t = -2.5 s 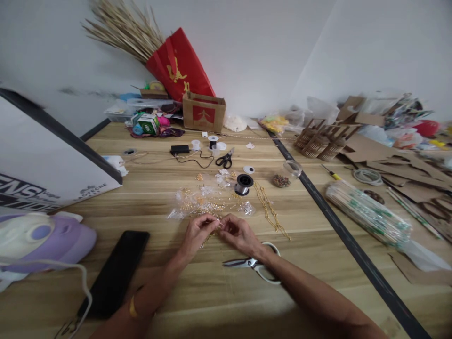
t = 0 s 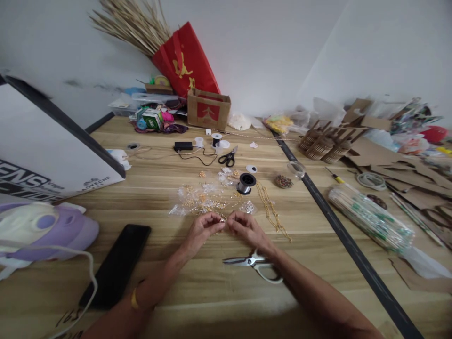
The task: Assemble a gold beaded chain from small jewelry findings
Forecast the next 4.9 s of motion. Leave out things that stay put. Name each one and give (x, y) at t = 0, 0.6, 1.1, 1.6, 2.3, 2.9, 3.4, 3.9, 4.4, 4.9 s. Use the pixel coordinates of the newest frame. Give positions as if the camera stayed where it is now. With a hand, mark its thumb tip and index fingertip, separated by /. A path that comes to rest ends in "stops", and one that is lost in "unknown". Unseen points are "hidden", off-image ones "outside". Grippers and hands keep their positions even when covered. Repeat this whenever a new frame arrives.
gold beaded chain with ring clasp: (220, 225) (227, 228) (226, 231) stops
left hand: (226, 225)/(222, 224) (229, 236)/(227, 233) (227, 228)/(228, 232) (226, 226)/(227, 231) (229, 227)/(227, 235) (229, 227)/(230, 234) (231, 229)/(227, 233) (234, 232)/(228, 236) (232, 227)/(230, 237) (231, 229)/(230, 228)
right hand: (228, 221)/(231, 229) (237, 219)/(243, 227) (236, 224)/(241, 230) (236, 221)/(240, 228) (234, 225)/(237, 230) (235, 221)/(238, 228) (235, 220)/(235, 227) (232, 234)/(224, 232) (230, 229)/(229, 230) (235, 225)/(232, 226)

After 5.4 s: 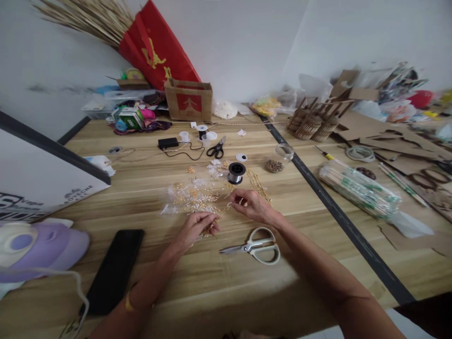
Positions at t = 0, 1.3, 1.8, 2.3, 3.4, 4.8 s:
gold beaded chain with ring clasp: (215, 220) (216, 229) (219, 230) (218, 228) (215, 230) (213, 230)
left hand: (218, 216)/(220, 222) (210, 245)/(211, 248) (209, 250)/(205, 256) (199, 247)/(201, 246) (193, 246)/(188, 255) (190, 247)/(185, 256)
right hand: (234, 204)/(232, 205) (248, 197)/(245, 198) (244, 205)/(242, 208) (246, 206)/(245, 209) (253, 204)/(251, 206) (242, 213)/(244, 213)

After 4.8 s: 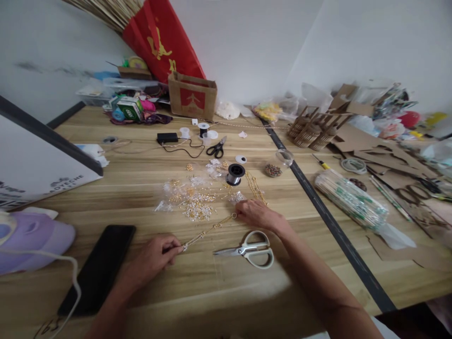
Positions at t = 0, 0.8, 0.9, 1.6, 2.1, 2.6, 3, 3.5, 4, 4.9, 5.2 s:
left hand: (184, 247)/(178, 255) (182, 247)/(179, 254) (182, 247)/(179, 254) (179, 246)/(181, 249) (177, 240)/(174, 244) (177, 241)/(175, 243) (177, 242)/(177, 242) (178, 241)/(175, 243) (180, 248)/(175, 252) stops
right hand: (239, 215)/(240, 215) (246, 211)/(245, 213) (246, 210)/(244, 212) (247, 207)/(246, 212) (248, 207)/(247, 212) (248, 206)/(248, 211) (249, 205)/(248, 210) stops

